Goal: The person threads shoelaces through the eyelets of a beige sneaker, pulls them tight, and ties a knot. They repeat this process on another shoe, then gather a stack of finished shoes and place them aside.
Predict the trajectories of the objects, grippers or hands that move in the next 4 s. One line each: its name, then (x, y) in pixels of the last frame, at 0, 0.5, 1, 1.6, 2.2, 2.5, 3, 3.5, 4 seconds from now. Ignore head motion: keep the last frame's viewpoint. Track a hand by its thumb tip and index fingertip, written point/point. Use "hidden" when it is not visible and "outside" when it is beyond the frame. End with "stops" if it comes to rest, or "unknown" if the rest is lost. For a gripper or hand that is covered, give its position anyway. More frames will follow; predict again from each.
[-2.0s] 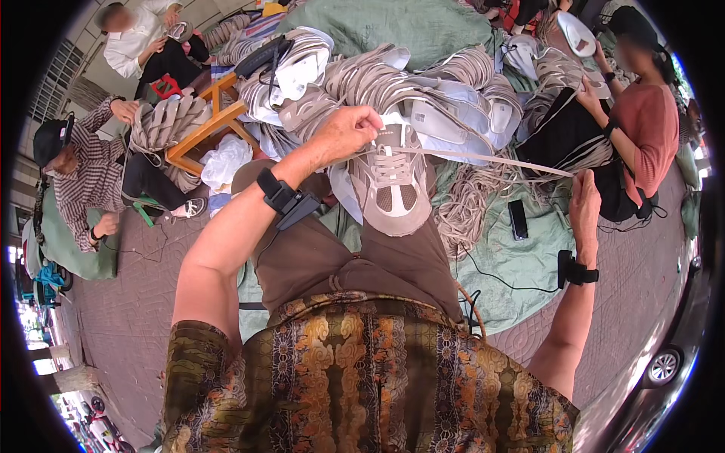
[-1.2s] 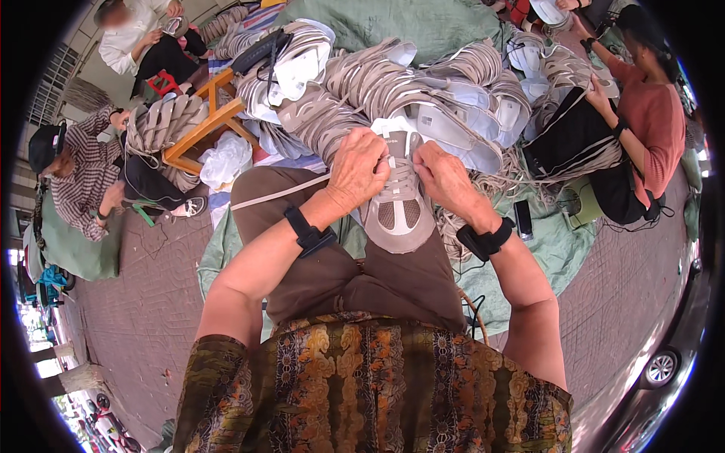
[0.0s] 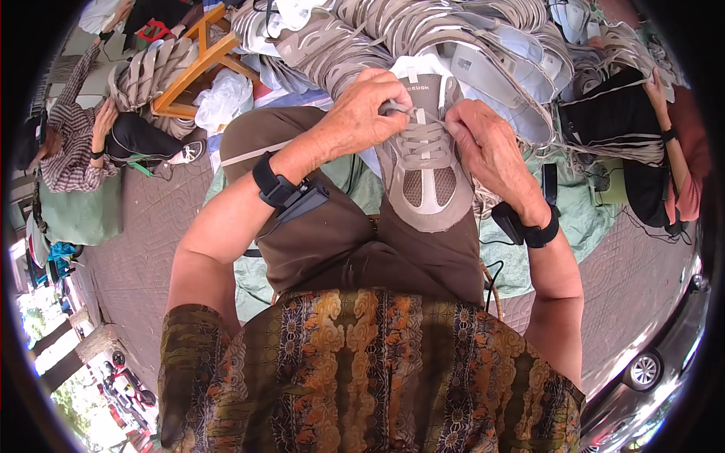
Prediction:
beige flat shoelace: (424, 134) (420, 138) (432, 133) (428, 133) (424, 135) (435, 131) (436, 131) (440, 129) (430, 132)
left hand: (401, 119)/(403, 107) (409, 113)/(402, 107) (409, 117)/(406, 108) (412, 111)/(410, 104) (410, 110)/(406, 104) (416, 112)/(413, 103) (419, 105)/(417, 99) (417, 103)/(413, 96) (412, 108)/(409, 96)
right hand: (455, 126)/(455, 122) (445, 149)/(450, 156) (477, 105)/(482, 124) (468, 119)/(444, 97) (440, 124)/(454, 136) (461, 96)/(476, 112) (464, 90)/(478, 109) (473, 94)/(481, 112) (455, 113)/(449, 98)

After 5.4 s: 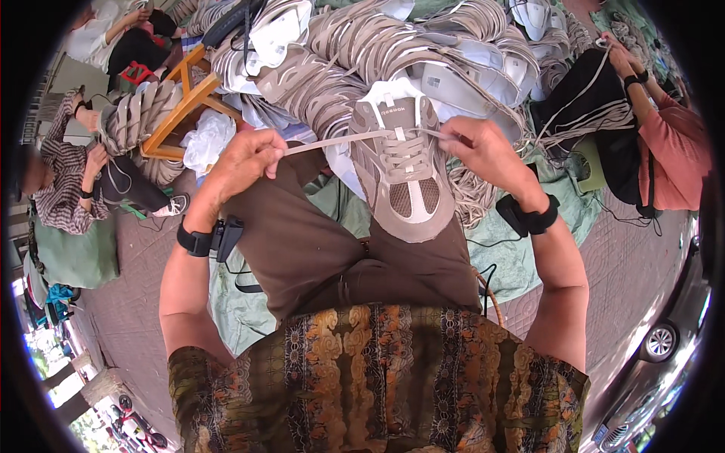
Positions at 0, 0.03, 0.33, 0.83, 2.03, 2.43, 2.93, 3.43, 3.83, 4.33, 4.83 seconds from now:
left hand: (283, 153)/(285, 158) (278, 153)/(280, 158) (248, 163)/(249, 168) (214, 182)/(216, 186) (169, 240)/(170, 239) (169, 232)/(169, 232) (338, 120)/(341, 118) (367, 125)/(371, 122) (366, 127)/(370, 124) (374, 128)/(377, 126) (375, 131)/(376, 126)
right hand: (445, 144)/(449, 136) (445, 148)/(448, 143) (463, 131)/(462, 128) (521, 128)/(517, 122) (586, 235)/(586, 235) (578, 238)/(576, 233) (439, 119)/(433, 104) (483, 148)/(484, 136) (526, 136)/(521, 125) (437, 128)/(435, 122) (426, 130)/(429, 118)

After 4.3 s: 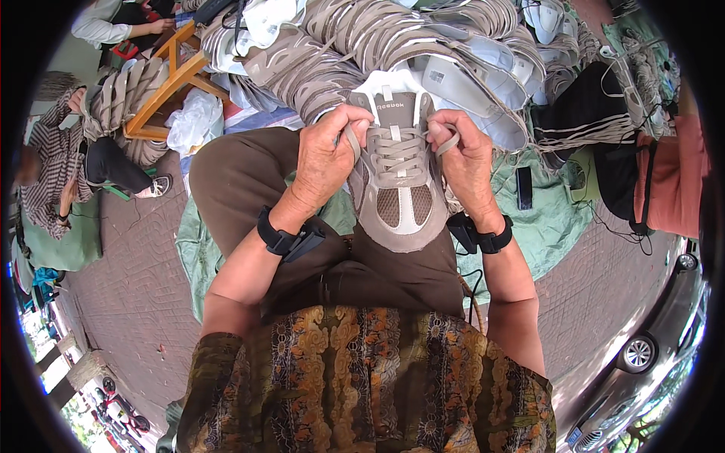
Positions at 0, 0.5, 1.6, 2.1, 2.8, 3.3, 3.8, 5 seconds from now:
beige sneaker upper: (400, 168) (398, 167) (395, 170) (391, 171) (392, 174) (398, 171) (418, 159) (410, 132)
beige flat shoelace: (399, 152) (396, 151) (394, 153) (390, 154) (390, 159) (396, 157) (427, 149) hidden
left hand: (367, 122)/(370, 120) (367, 125)/(369, 120) (345, 140)/(370, 111) (352, 143)/(365, 124) (360, 147)/(361, 140) (386, 132)/(380, 128) (415, 154)/(410, 143) (395, 150)/(389, 138)
right hand: (436, 127)/(434, 120) (423, 128)/(428, 116) (450, 136)/(421, 108) (425, 138)/(411, 119) (425, 142)/(418, 136) (404, 127)/(407, 126) (410, 91)/(419, 99) (412, 65)/(413, 72)

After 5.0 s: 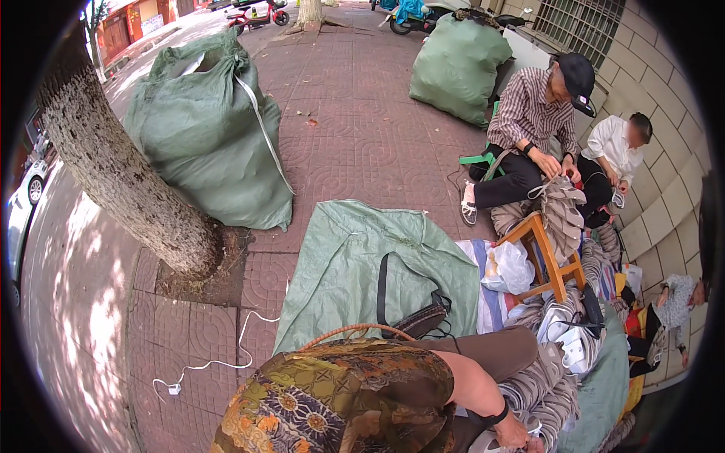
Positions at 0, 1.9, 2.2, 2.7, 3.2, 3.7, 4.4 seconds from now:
beige flat shoelace: hidden hidden hidden hidden hidden (496, 445) outside
left hand: (500, 439)/(504, 435) (500, 439)/(503, 436) (501, 440)/(505, 437) (502, 440)/(506, 437) (504, 451)/(508, 449) (490, 439)/(502, 443) outside
right hand: (535, 439)/(528, 439) (529, 429)/(525, 430) (528, 429)/(524, 430) (528, 427)/(523, 429) (527, 438)/(520, 441) (523, 445)/(519, 449) (555, 388)/(546, 390)

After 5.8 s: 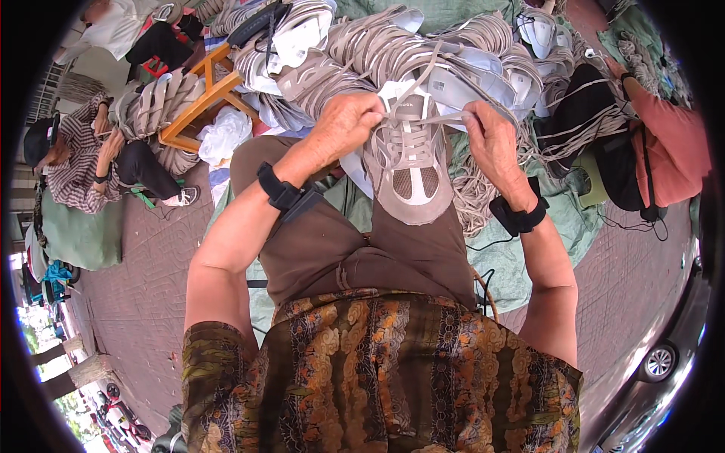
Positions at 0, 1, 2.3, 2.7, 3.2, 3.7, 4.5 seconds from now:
left hand: (376, 118)/(377, 113) (212, 142)/(213, 142) (378, 125)/(383, 119) (371, 126)/(383, 112) (365, 122)/(365, 117) (293, 130)/(296, 122) (187, 192)/(186, 191)
right hand: (468, 115)/(469, 111) (433, 124)/(433, 121) (521, 120)/(514, 109) (560, 110)/(556, 102) (593, 144)/(595, 147) (601, 194)/(602, 195) (438, 111)/(437, 111)

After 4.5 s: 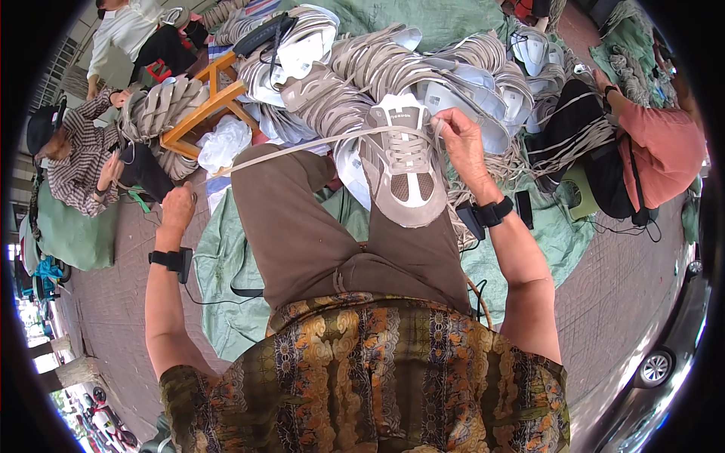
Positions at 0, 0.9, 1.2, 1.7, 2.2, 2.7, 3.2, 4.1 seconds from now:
left hand: (187, 193)/(186, 193) (182, 148)/(182, 145) (178, 188)/(179, 189) (353, 115)/(366, 112) (368, 124)/(379, 124) (383, 134)/(383, 130) (385, 131)/(391, 127) (378, 138)/(388, 124)

